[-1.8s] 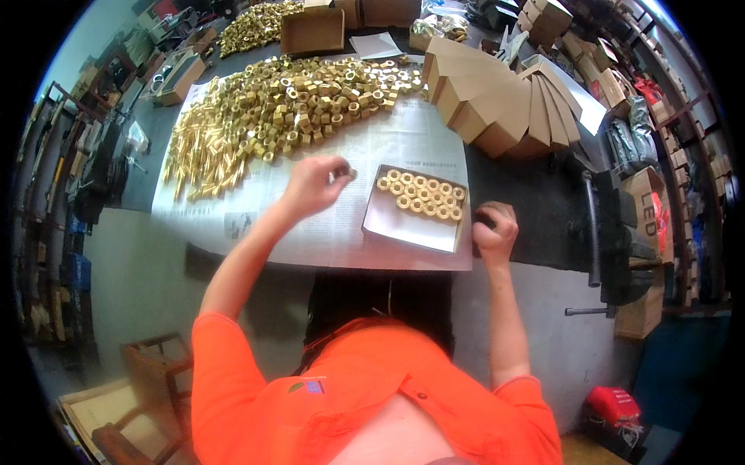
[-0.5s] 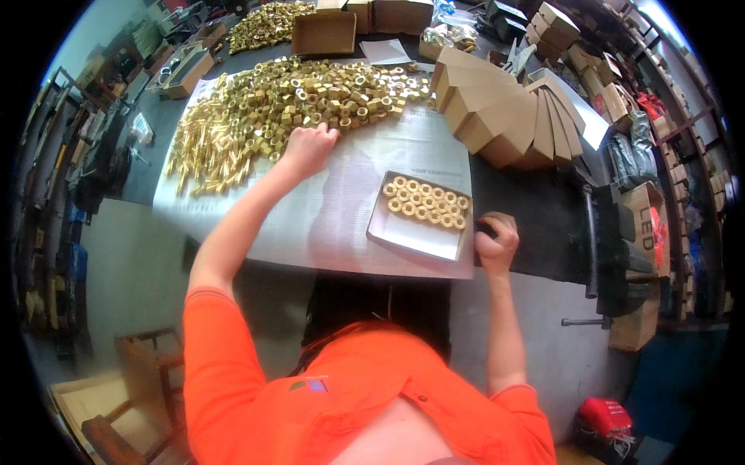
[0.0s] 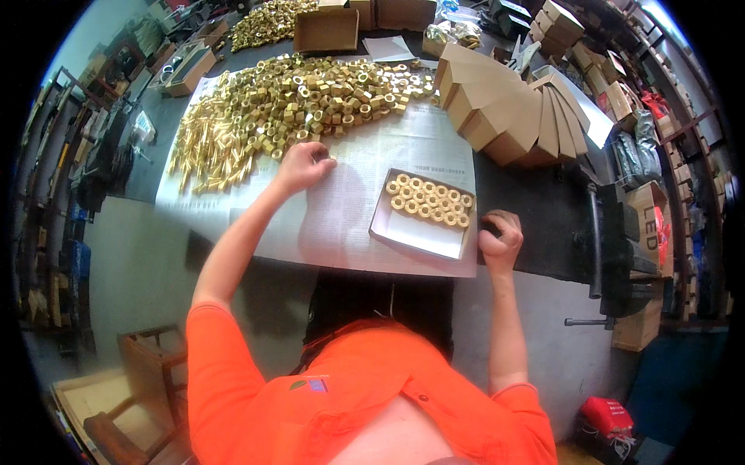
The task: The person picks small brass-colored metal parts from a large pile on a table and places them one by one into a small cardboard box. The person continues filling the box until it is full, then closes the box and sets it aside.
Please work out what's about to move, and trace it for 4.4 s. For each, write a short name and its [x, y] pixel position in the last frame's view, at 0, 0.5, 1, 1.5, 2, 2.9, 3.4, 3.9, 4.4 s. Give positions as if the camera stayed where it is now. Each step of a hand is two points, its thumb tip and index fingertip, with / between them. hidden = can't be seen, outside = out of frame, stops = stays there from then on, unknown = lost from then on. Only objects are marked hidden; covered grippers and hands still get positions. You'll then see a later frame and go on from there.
brass hex nut: [320, 156] [328, 167] [388, 213] stops
brass hex nut: hidden hidden hidden hidden [317, 130] [330, 158] [389, 204] [400, 214] [400, 214]
left hand: [331, 163]/[326, 156] [330, 175]/[327, 169] [382, 220]/[383, 213] [385, 217]/[386, 210] [316, 143]/[316, 134] [333, 165]/[326, 157] [389, 213]/[390, 205] [399, 222]/[394, 216] [305, 153]/[290, 152]

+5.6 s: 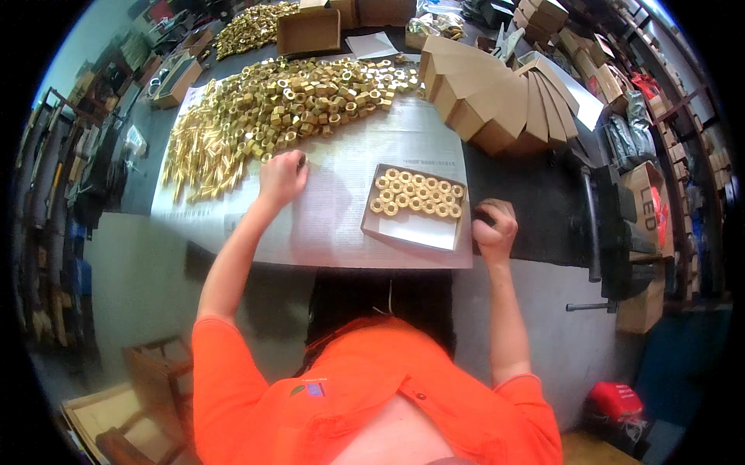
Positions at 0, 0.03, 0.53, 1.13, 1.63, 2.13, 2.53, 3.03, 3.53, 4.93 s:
brass hex nut: [302, 162] [303, 163] [407, 214] stops
brass hex nut: hidden hidden hidden hidden [296, 140] [304, 148] [312, 157] [314, 174] [416, 223] [418, 216]
left hand: [308, 168]/[302, 162] [310, 168]/[305, 163] [402, 224]/[400, 219] [373, 189]/[370, 181] [300, 148]/[290, 137] [310, 151]/[303, 142] [326, 164]/[308, 162] [314, 182]/[310, 176] [408, 229]/[407, 222] [280, 165]/[275, 158]

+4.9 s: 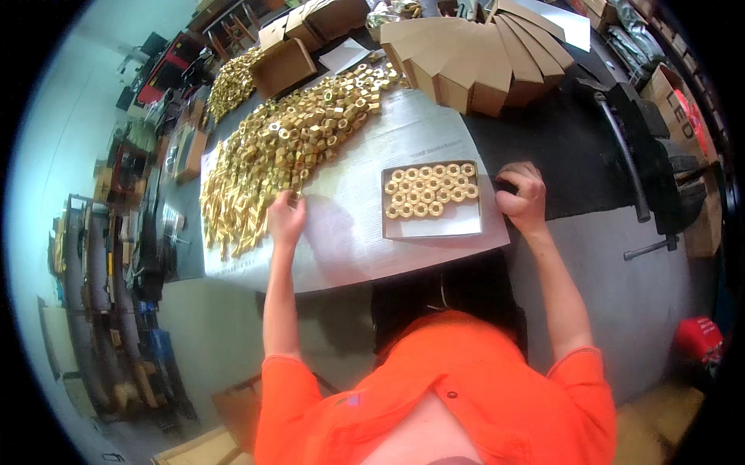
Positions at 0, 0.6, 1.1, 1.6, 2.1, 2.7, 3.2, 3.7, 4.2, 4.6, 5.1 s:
brass hex nut: [293, 196] [453, 209] stops
brass hex nut: hidden hidden hidden [295, 180] [306, 196] [347, 195] [467, 202] stops
brass hex nut: hidden hidden hidden hidden hidden hidden hidden hidden [304, 173] [306, 172] [368, 180]
left hand: [303, 198]/[296, 194] [452, 219]/[447, 213] [410, 196]/[405, 189] [304, 186]/[294, 179] [310, 203]/[305, 192] [350, 205]/[347, 196] [467, 215]/[460, 211] [413, 193]/[409, 179] [308, 177]/[298, 168] [309, 175]/[300, 168] [369, 189]/[369, 182]

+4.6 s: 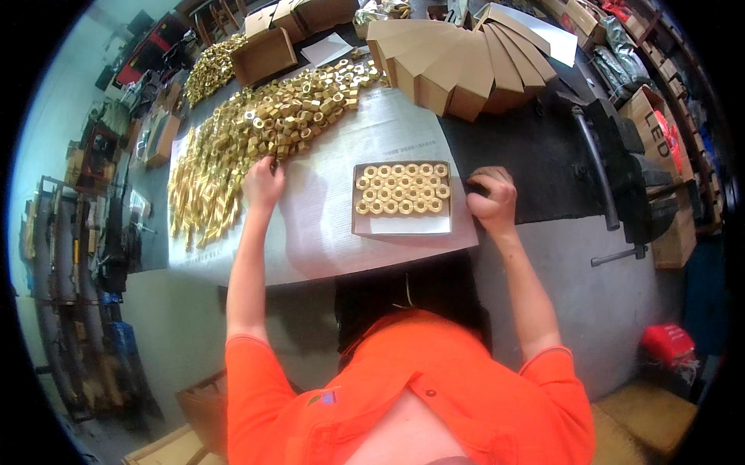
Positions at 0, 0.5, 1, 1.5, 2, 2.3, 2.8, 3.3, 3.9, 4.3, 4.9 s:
brass hex nut: [276, 164] [340, 175] [441, 220] stops
brass hex nut: hidden hidden hidden hidden [270, 159] [275, 161] [270, 156] [283, 156] [300, 174] [297, 176] [429, 217]
left hand: [279, 167]/[270, 160] [339, 184]/[340, 177] [434, 231]/[438, 223] [430, 220]/[432, 208] [277, 164]/[265, 156] [283, 163]/[270, 157] [275, 149]/[268, 155] [289, 158]/[279, 151] [303, 179]/[298, 178] [301, 180]/[296, 173] [429, 225]/[423, 221]

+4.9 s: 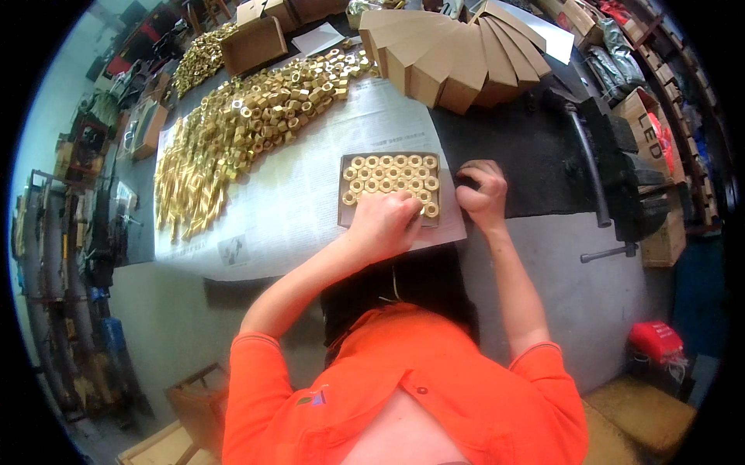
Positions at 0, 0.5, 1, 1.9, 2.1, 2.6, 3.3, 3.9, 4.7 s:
brass hex nut: hidden hidden [239, 171] [276, 178] [348, 190] [404, 209] stops
brass hex nut: hidden hidden hidden hidden hidden hidden hidden [264, 126] [286, 180]
left hand: [417, 218]/[411, 214] [422, 217]/[414, 213] [247, 171]/[233, 165] [274, 184]/[271, 180] [342, 199]/[339, 192] [400, 221]/[397, 213] [407, 218]/[401, 213] [270, 139]/[268, 128] [290, 187]/[281, 172]

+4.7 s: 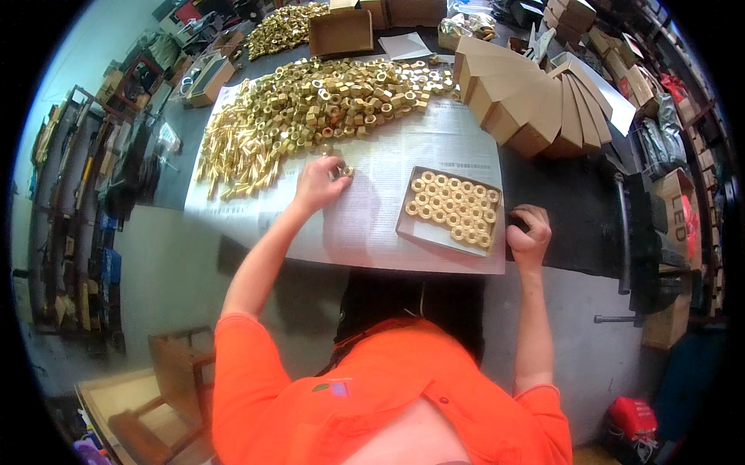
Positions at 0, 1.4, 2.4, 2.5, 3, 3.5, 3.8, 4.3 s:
brass hex nut: [347, 171] [443, 226] stops
brass hex nut: [326, 150] [326, 150] [332, 176] [347, 180] [429, 226] stops
left hand: [348, 179]/[342, 162] [436, 230]/[438, 221] [337, 181]/[332, 177] [347, 186]/[344, 180] [420, 233]/[425, 228] [420, 230]/[426, 229] [419, 228]/[425, 229] [340, 150]/[335, 145]

